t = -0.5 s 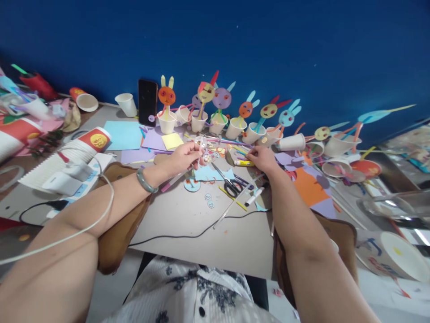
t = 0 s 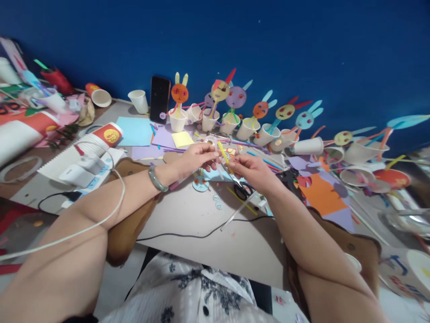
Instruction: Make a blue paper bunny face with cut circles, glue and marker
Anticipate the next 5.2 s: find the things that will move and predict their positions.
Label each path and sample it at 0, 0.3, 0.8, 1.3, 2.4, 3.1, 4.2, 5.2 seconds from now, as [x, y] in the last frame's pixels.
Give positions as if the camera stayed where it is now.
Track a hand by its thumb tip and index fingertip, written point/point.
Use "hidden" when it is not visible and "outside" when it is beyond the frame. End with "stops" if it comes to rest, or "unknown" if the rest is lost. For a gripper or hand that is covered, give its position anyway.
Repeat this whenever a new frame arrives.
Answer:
short yellow straw piece: [223, 153] [224, 158] [221, 163] [216, 158] [216, 156] [217, 159] [220, 162] [223, 166]
short red straw piece: hidden hidden hidden hidden [264, 151] [240, 161] [229, 165] [222, 174]
short white straw piece: [218, 160] [220, 164] [219, 170] [213, 161] [213, 160] [215, 165] [218, 168] [221, 169]
left hand: [220, 154]/[218, 159] [223, 159]/[218, 159] [225, 161]/[219, 164] [218, 155]/[213, 160] [217, 156]/[214, 160] [219, 156]/[215, 162] [226, 162]/[220, 164] [230, 164]/[219, 167]
right hand: [226, 162]/[230, 171] [224, 163]/[229, 173] [218, 171]/[222, 180] [273, 156]/[271, 154] [260, 148]/[262, 153] [243, 159]/[243, 158] [228, 168]/[229, 164] [223, 170]/[226, 168]

